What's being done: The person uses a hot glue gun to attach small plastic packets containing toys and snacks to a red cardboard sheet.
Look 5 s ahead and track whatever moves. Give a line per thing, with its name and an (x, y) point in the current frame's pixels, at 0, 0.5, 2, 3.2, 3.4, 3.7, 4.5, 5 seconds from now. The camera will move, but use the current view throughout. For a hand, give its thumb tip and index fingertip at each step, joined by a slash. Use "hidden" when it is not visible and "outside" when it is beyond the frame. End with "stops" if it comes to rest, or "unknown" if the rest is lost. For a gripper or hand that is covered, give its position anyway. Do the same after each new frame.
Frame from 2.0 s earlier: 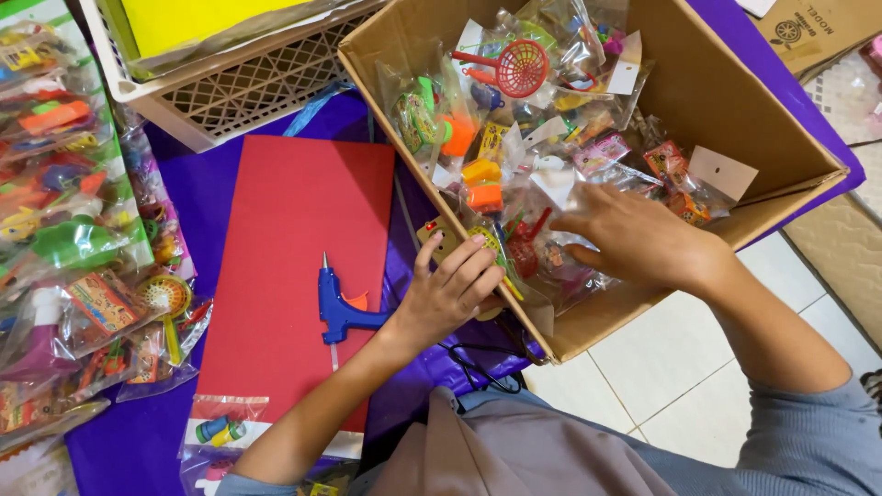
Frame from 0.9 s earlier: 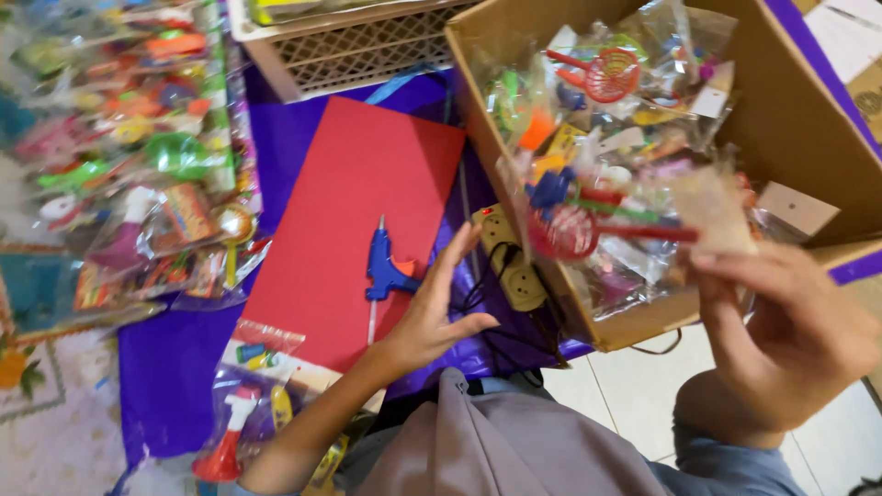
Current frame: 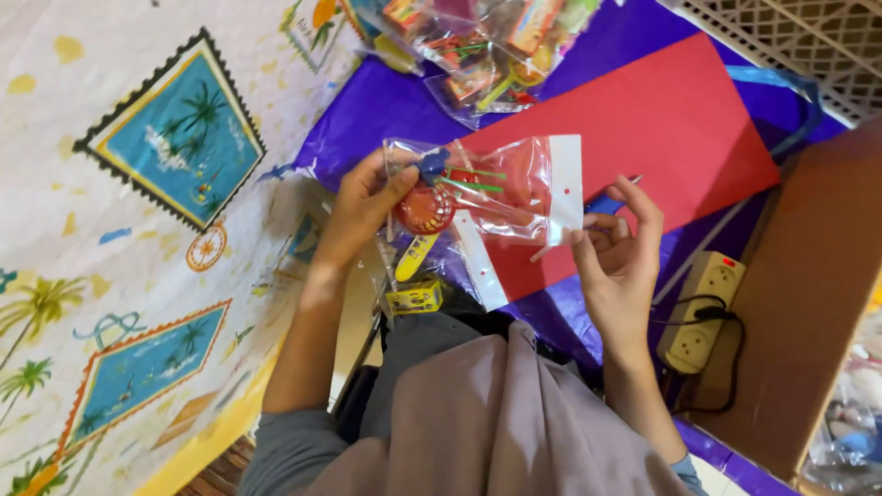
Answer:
blue hot glue gun: (606, 205) (606, 205) (606, 205) (598, 215) (589, 217) (564, 231) (519, 223) (518, 221)
clear toy packet with red strainer and white header: (480, 190) (475, 210) (635, 275) (417, 223) (408, 209) (409, 196) (384, 264) (383, 269)
left hand: (415, 174)/(419, 159) (410, 205)/(416, 173) (613, 245)/(622, 233) (386, 209)/(392, 193) (388, 203)/(382, 172) (382, 201)/(392, 162) (447, 249)/(456, 211) (444, 251)/(456, 206)
right hand: (579, 229)/(624, 179) (542, 228)/(570, 184) (690, 306)/(797, 256) (589, 266)/(633, 223) (587, 263)/(608, 233) (560, 265)/(566, 235) (502, 239)/(519, 227) (500, 237)/(518, 230)

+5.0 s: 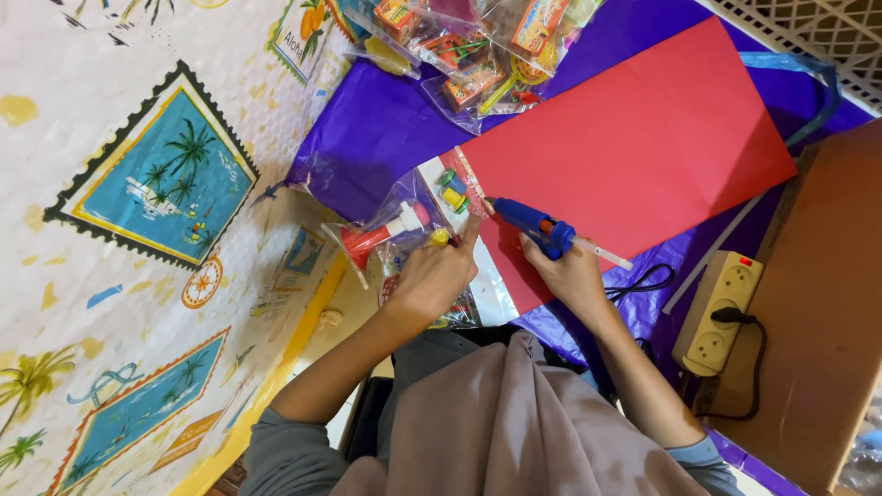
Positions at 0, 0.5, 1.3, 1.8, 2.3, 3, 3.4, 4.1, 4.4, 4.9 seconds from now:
blue hot glue gun: (535, 226) (532, 225) (530, 227) (533, 228) (533, 229) (534, 232) (535, 234) (536, 236) (564, 243) (548, 218)
clear toy packet with red strainer and white header: (400, 287) (396, 286) (396, 286) (397, 286) (395, 288) (395, 287) (394, 288) (394, 288) (447, 307) (478, 258)
left hand: (462, 264)/(472, 216) (460, 264)/(471, 215) (460, 268)/(471, 219) (462, 268)/(472, 219) (464, 266)/(473, 218) (463, 266)/(472, 217) (463, 266)/(472, 218) (463, 266)/(472, 219) (467, 265)/(478, 220) (478, 238)/(488, 217)
right hand: (517, 243)/(535, 234) (517, 241)/(535, 231) (517, 246)/(535, 246) (517, 244)/(535, 246) (520, 247)/(537, 247) (527, 250)/(539, 249) (527, 253)/(540, 252) (531, 256)/(543, 254) (552, 263)/(562, 264) (513, 243)/(521, 237)

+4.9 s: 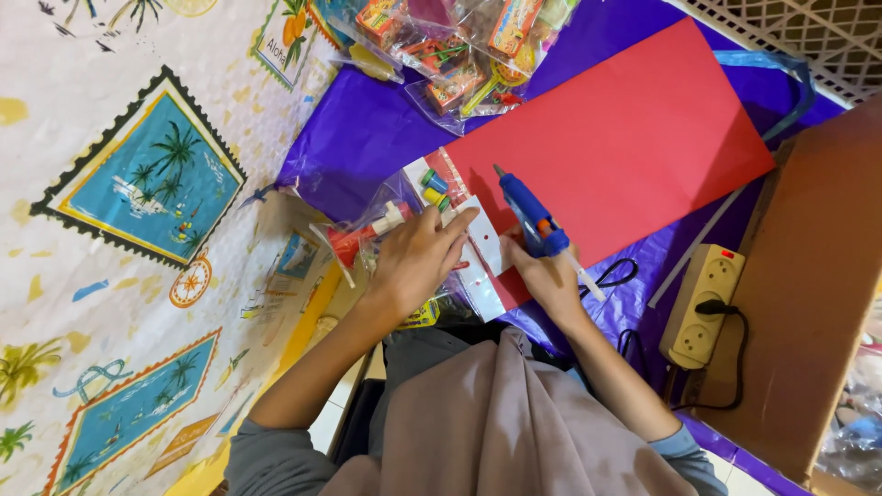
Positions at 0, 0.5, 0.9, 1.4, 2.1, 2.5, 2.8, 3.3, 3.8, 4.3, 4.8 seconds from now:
clear toy packet with red strainer and white header: (462, 255) (391, 249) (392, 252) (392, 252) (393, 254) (394, 256) (395, 255) (395, 255) (395, 256) (394, 259) (394, 263)
left hand: (461, 236)/(470, 215) (456, 226)/(467, 205) (457, 227)/(464, 203) (456, 230)/(464, 199) (464, 243)/(473, 212) (462, 247)/(473, 212) (461, 249)/(472, 211) (462, 248)/(471, 212) (460, 246)/(471, 210) (469, 248)/(476, 213) (470, 275)/(472, 224)
right hand: (498, 241)/(506, 235) (502, 237)/(507, 232) (501, 234)/(507, 233) (505, 225)/(513, 235) (516, 222)/(511, 233) (515, 224)/(512, 232) (517, 224)/(509, 235) (517, 227)/(508, 235) (516, 228)/(510, 233) (512, 223)/(507, 232) (506, 227)/(507, 234)

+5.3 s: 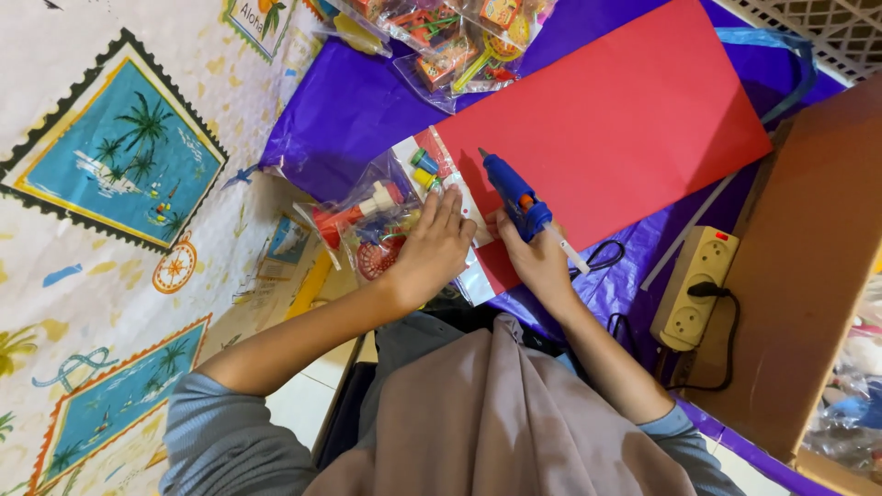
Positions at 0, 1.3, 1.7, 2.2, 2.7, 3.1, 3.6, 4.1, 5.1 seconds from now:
blue hot glue gun: (517, 196) (513, 220) (511, 221) (508, 222) (508, 226) (508, 226) (507, 229) (552, 221) (555, 237)
clear toy packet with red strainer and white header: (395, 244) (438, 197) (437, 195) (436, 196) (436, 201) (435, 203) (435, 203) (423, 216) (404, 243)
left hand: (462, 257)/(465, 224) (462, 185)/(455, 185) (460, 187)/(455, 187) (461, 183)/(454, 186) (461, 185)/(453, 184) (458, 192)/(454, 184) (463, 186)/(457, 187) (468, 193)/(456, 200) (471, 235)/(467, 203)
right hand: (490, 213)/(495, 213) (507, 240)/(517, 234) (507, 242)/(515, 241) (503, 241)/(513, 229) (506, 246)/(516, 233) (507, 247)/(517, 242) (506, 252)/(518, 246) (542, 247)/(565, 248) (532, 252)/(562, 271)

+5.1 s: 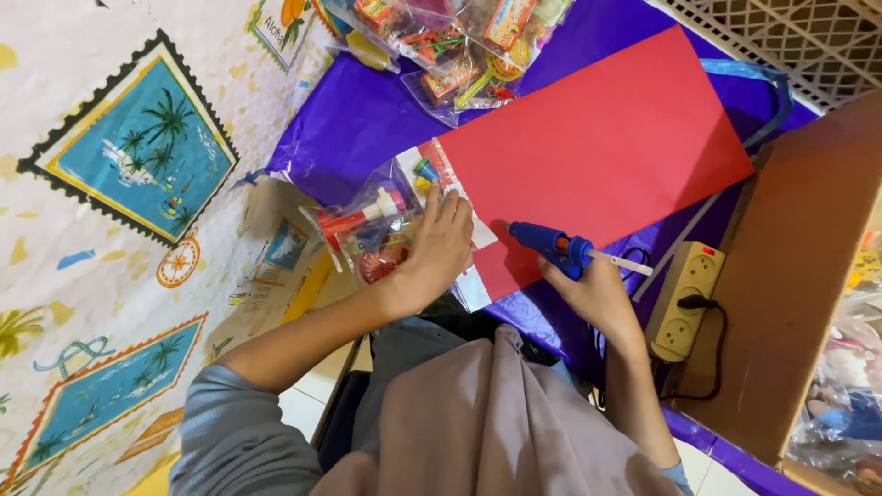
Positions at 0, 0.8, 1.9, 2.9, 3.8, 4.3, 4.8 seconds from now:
blue hot glue gun: (551, 247) (549, 239) (545, 254) (511, 251) stops
left hand: (469, 244)/(467, 213) (465, 261)/(469, 216) (467, 243)/(467, 227) (463, 213)/(457, 215) stops
right hand: (529, 260)/(558, 280) (527, 252)/(528, 250) (531, 269)/(545, 275) (501, 265)/(518, 264) (498, 272)/(517, 269) (504, 271)/(515, 260) (499, 272)/(512, 262)

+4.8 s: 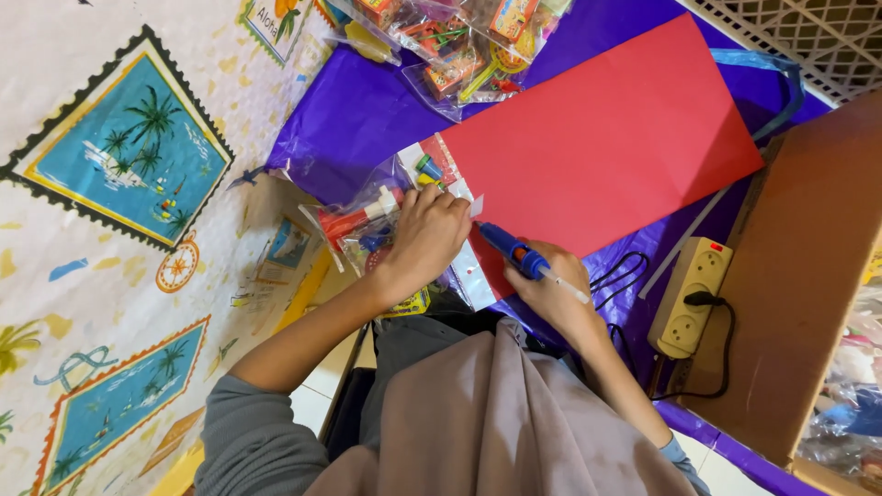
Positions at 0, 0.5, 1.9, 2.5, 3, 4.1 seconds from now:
blue hot glue gun: (513, 251) (510, 258) (590, 233) (618, 248) (564, 264) (521, 260)
left hand: (467, 212)/(461, 215) (467, 214)/(461, 217) (469, 244)/(472, 219) (482, 249)/(477, 225) (483, 228)/(474, 224) (478, 217)/(474, 214)
right hand: (505, 270)/(518, 259) (508, 279)/(519, 275) (549, 240)/(562, 246) (580, 245)/(566, 249) (545, 285)/(554, 278) (510, 278)/(527, 271)

